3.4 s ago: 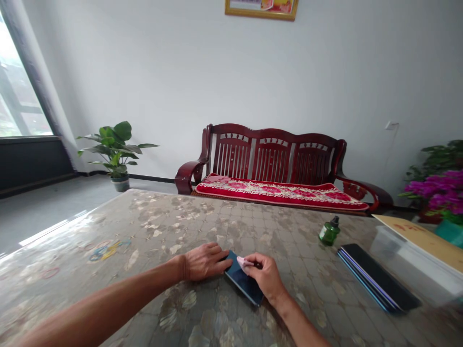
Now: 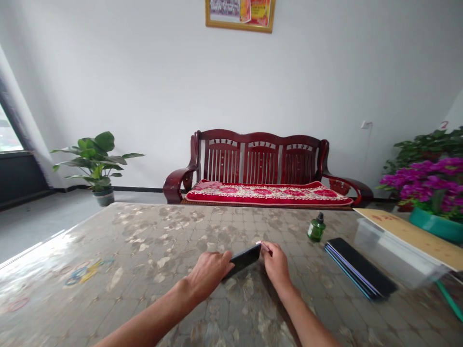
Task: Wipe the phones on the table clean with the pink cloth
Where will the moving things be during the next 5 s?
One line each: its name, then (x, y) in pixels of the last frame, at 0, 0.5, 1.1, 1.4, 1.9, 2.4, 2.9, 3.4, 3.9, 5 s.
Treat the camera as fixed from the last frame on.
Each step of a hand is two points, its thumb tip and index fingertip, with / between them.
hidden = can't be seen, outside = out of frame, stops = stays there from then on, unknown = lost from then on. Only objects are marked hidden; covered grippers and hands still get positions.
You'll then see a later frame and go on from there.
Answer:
smartphone with blue back: (241, 262) (236, 265) (240, 278) stops
small pink cloth: (262, 245) (261, 246) (250, 255) (249, 258) (248, 260) (248, 258) (246, 254) (244, 256) (242, 262) (239, 264)
left hand: (230, 261)/(226, 266) (225, 262)/(222, 267) (226, 311)/(239, 283) (228, 307)/(242, 287) (233, 305)/(241, 286) (239, 303)/(242, 289) (237, 302)/(242, 293) (239, 303)/(241, 294) (239, 305)/(241, 294) (239, 308)/(242, 292)
right hand: (264, 247)/(259, 244) (261, 245)/(258, 245) (256, 256)/(246, 257) (255, 259)/(245, 260) (253, 260)/(243, 262) (251, 258)/(244, 263) (250, 257)/(243, 257) (249, 255)/(240, 258) (246, 262)/(238, 265) (244, 264)/(237, 269)

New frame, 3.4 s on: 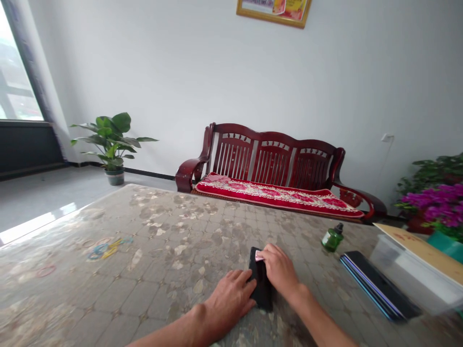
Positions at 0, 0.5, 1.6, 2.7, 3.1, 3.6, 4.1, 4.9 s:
right hand: (265, 255)/(255, 257) (262, 262)/(253, 264) (260, 263)/(252, 267) (263, 259)/(255, 262) (267, 255)/(258, 256) (267, 256)/(258, 256) (268, 259)/(260, 262) (274, 259)/(264, 260)

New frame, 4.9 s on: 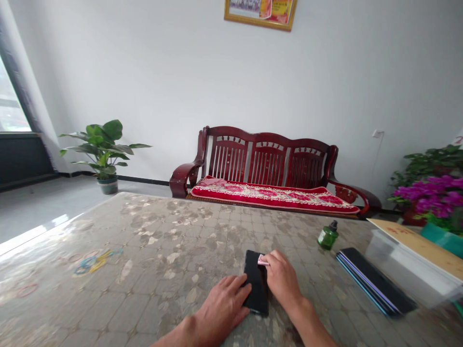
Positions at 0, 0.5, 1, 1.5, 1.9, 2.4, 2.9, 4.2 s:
small pink cloth: (262, 260) (259, 258) (259, 258) (253, 263) (250, 269) stops
right hand: (270, 261)/(260, 263) (267, 260)/(258, 262) (266, 258)/(258, 260) (258, 263)/(251, 267) (256, 269)/(250, 275) (254, 268)/(247, 271) (257, 268)/(250, 273) (257, 268)/(251, 274)

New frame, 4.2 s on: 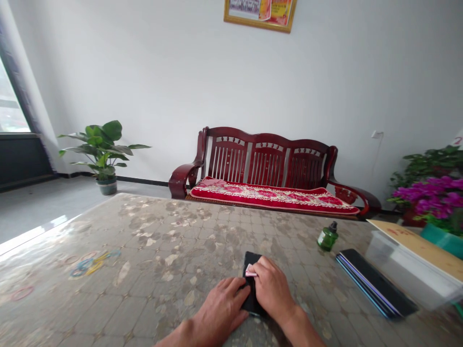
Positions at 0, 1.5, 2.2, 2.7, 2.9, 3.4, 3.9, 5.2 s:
smartphone with blue back: (252, 284) (253, 285) (253, 283) (248, 286) (247, 286) (246, 289) (245, 288) (240, 290)
small pink cloth: (250, 271) (249, 272) (252, 265) (249, 276) (250, 274) (248, 276) (248, 277) (242, 284)
left hand: (247, 312)/(252, 297) (245, 314)/(252, 297) (245, 312)/(252, 296) (239, 312)/(249, 277) (237, 313)/(251, 281) (238, 273)/(254, 273) (251, 278)/(260, 268) (233, 281)/(251, 267)
right hand: (257, 270)/(250, 276) (257, 271)/(249, 276) (258, 266)/(251, 270) (256, 278)/(251, 283) (257, 280)/(251, 282) (258, 283)/(250, 281) (257, 284)/(250, 282) (252, 294)/(243, 291)

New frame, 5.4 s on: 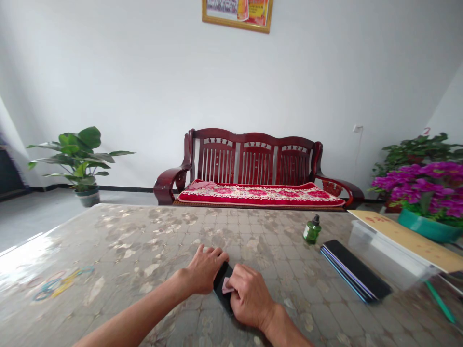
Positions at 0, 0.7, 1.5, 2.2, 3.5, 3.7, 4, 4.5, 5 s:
smartphone with blue back: (224, 291) (223, 282) (226, 281) (226, 281) (224, 280) (224, 280) (222, 280) (217, 284) (223, 281)
small pink cloth: (227, 285) (235, 275) (243, 267) (239, 268) (238, 271) (237, 271) (230, 272) (219, 275) (233, 276)
left hand: (212, 281)/(225, 264) (205, 300)/(216, 270) (215, 296)/(217, 267) stops
right hand: (238, 294)/(229, 293) (245, 279)/(236, 280) (252, 272)/(241, 271) (247, 271)/(238, 271) (246, 277)/(237, 274) (246, 276)/(236, 274) (238, 276)/(229, 275) (229, 279)/(218, 279) (242, 282)/(232, 281)

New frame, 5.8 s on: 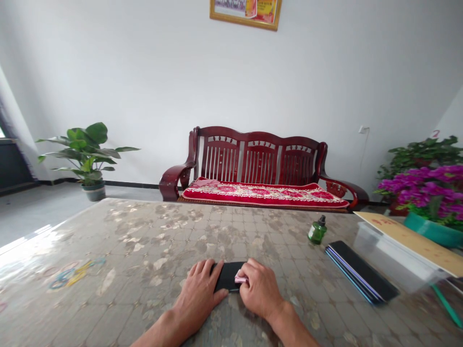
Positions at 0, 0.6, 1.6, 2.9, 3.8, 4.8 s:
smartphone with blue back: (229, 277) (230, 276) (233, 273) (233, 270) (238, 264) (239, 261)
small pink cloth: (240, 278) (243, 275) (249, 268) (233, 266) (256, 246) (262, 250)
left hand: (222, 289)/(224, 264) (223, 287)/(225, 264) (216, 288)/(226, 266) (230, 274)/(228, 277) (230, 273)/(226, 276) (228, 272)/(224, 276)
right hand: (248, 281)/(241, 281) (251, 277)/(243, 277) (256, 270)/(249, 272) (243, 272)/(230, 267) (263, 252)/(255, 244) (262, 251)/(257, 252)

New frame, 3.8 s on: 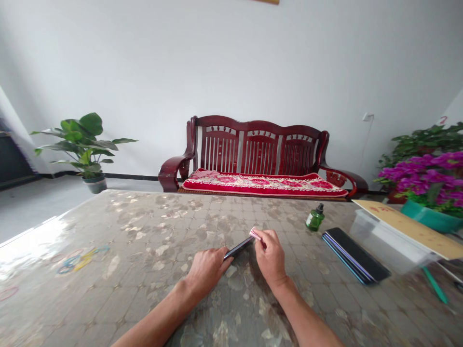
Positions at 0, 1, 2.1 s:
small pink cloth: (255, 233) (261, 237) (245, 246)
left hand: (229, 258)/(226, 261) (227, 257)/(223, 261) (230, 283)/(238, 252)
right hand: (261, 239)/(253, 231) (260, 238)/(255, 238) (250, 249)/(241, 248)

